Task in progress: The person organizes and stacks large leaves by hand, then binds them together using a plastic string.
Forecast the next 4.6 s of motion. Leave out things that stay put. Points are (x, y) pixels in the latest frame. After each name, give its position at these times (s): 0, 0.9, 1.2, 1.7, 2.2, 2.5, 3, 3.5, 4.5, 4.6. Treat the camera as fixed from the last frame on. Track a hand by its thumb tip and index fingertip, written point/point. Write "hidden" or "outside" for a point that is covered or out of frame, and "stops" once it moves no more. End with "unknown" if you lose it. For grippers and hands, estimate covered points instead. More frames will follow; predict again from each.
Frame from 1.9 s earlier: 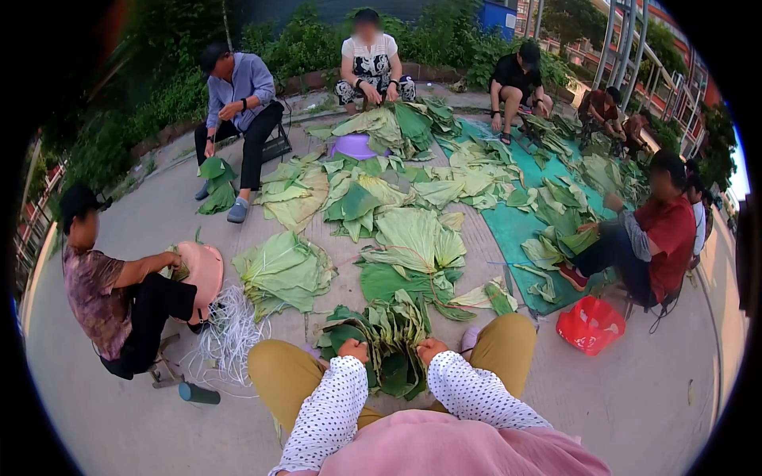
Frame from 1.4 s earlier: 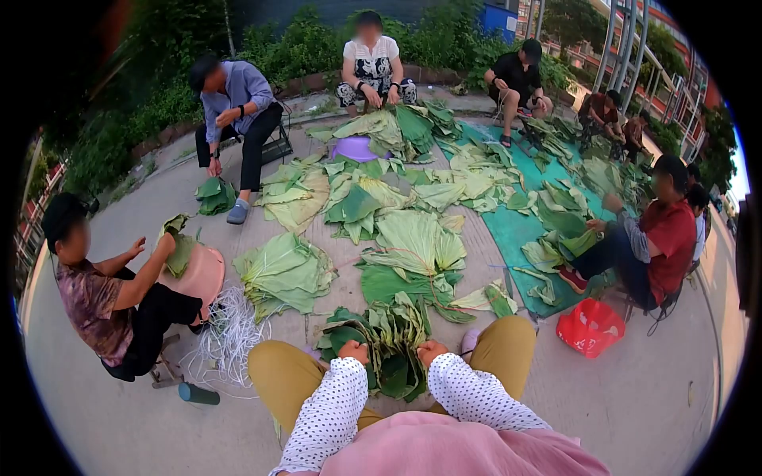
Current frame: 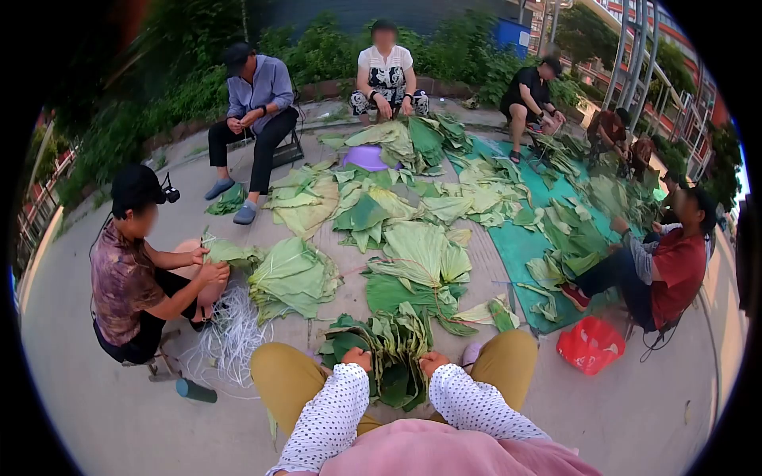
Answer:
right hand: (419, 361)/(421, 358) (419, 360)/(421, 357) (420, 359)/(422, 357) (420, 361)/(420, 364) (418, 360)/(419, 363) (417, 359)/(418, 362) (416, 358)/(416, 362) (430, 347)/(430, 344) (420, 356)/(419, 354) (421, 356)/(420, 353)

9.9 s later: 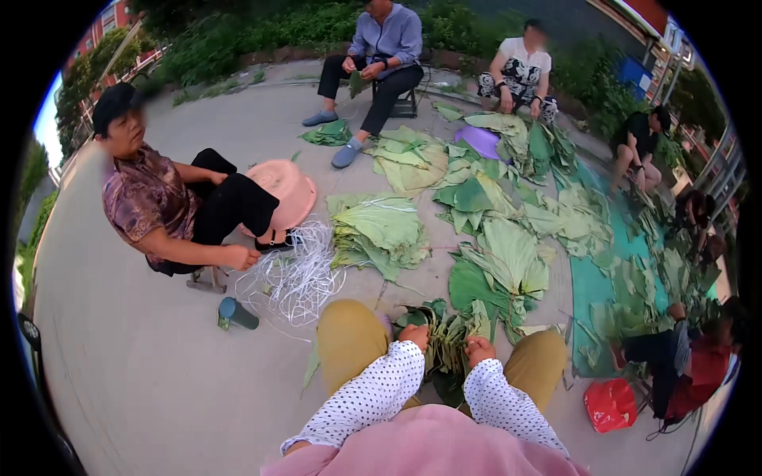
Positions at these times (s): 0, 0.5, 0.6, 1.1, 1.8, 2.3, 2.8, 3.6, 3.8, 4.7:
bundle of large green leaves on a dark cord: (448, 343) (435, 337) (434, 336) (429, 337) (438, 337) (441, 336) (442, 332) (442, 318) (419, 285) (313, 273)
left hand: (425, 326)/(424, 332) (431, 333)/(430, 336) (429, 332)/(429, 341) (430, 335)/(429, 340) (449, 350)/(447, 355) (453, 358)/(455, 359) (450, 352)/(454, 356) (453, 255)/(460, 260) (417, 208)/(427, 213) (263, 200)/(272, 202)
right hand: (470, 340)/(467, 338) (476, 351)/(471, 348) (476, 351)/(471, 349) (468, 352)/(462, 350) (454, 346)/(449, 342) (453, 357)/(451, 346) (453, 363)/(457, 347) (535, 363)/(536, 348) (552, 356)/(552, 342) (553, 350)/(550, 338)

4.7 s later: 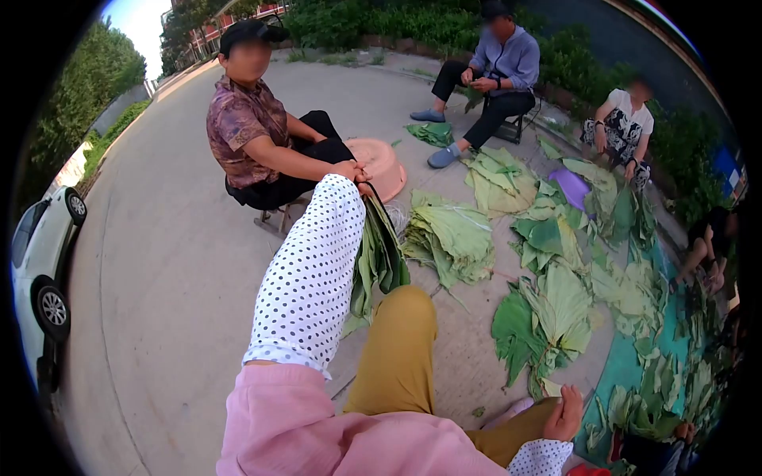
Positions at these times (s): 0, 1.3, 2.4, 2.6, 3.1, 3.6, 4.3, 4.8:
bundle of large green leaves on a dark cord: (376, 252) (354, 145) stops
thin red plastic string: hidden hidden (555, 329) (555, 329) (555, 329) (552, 319) (594, 286) (536, 312)
left hand: (356, 164)/(364, 168) (484, 356)/(484, 348) (446, 415)/(450, 408) (460, 413)/(465, 405) (547, 355)/(552, 346) (534, 368)/(539, 365) (579, 313)/(576, 318) (545, 239)/(544, 256)
right hand: (564, 403)/(567, 390) (555, 396)/(557, 383) (558, 404)/(561, 395) (563, 413)/(566, 403) (583, 364)/(581, 359) (534, 364)/(537, 363) (581, 318)/(578, 318) (545, 341)/(546, 340)

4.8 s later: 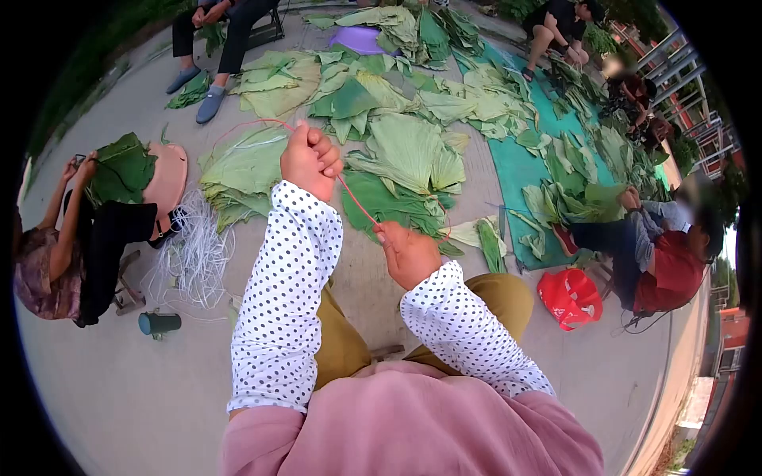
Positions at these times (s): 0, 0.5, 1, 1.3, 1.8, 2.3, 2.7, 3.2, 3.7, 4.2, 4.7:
thin red plastic string: (356, 202) (349, 201) (326, 211) (321, 227) (335, 247) (333, 245) (334, 247) (337, 251) (343, 253) (328, 253) (316, 253)
left hand: (304, 119)/(311, 140) (262, 130)/(272, 149) (214, 153)/(225, 156) (197, 165)/(207, 175) (182, 186)/(191, 197) (167, 197)/(178, 203) (166, 212)/(180, 203) (172, 217)/(179, 209) (168, 223)/(174, 211) (164, 227)/(171, 221) (164, 227)/(170, 218)
right hand: (387, 232)/(388, 228) (395, 231)/(396, 238) (413, 259)/(424, 260) (456, 287)/(464, 288) (499, 299)/(505, 299) (514, 294)/(516, 294) (514, 292)/(516, 292) (519, 296)/(514, 289) (524, 297)/(523, 296) (520, 296)/(520, 295) (517, 294)/(517, 288)

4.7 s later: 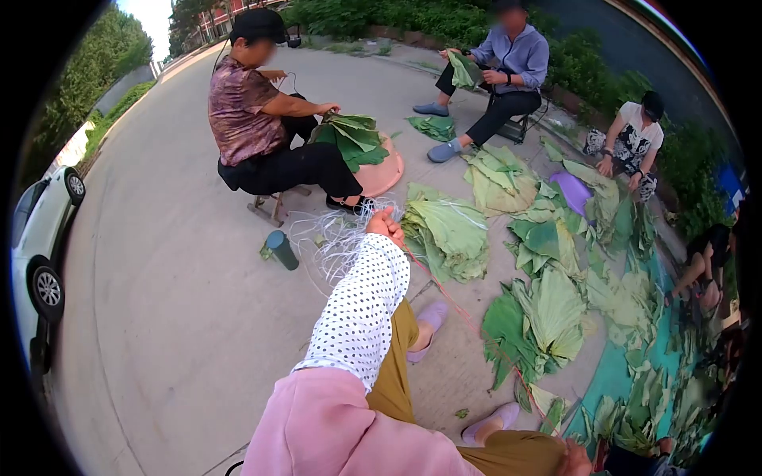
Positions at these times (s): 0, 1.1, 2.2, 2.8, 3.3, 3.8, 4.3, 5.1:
thin red plastic string: (476, 330) (497, 362) (498, 373) (487, 394) (517, 418) (590, 410) (586, 384) (602, 367)
left hand: (380, 211)/(389, 210) (380, 214)/(385, 219) (373, 208)/(370, 231) (319, 178)/(313, 203) (357, 155)/(362, 162) (525, 209)/(535, 212) (592, 359)/(594, 365) (614, 347)/(612, 351)
right hand: (561, 450)/(564, 447) (569, 460)/(572, 460) outside outside outside outside (583, 392)/(594, 379) (596, 378)/(594, 379)

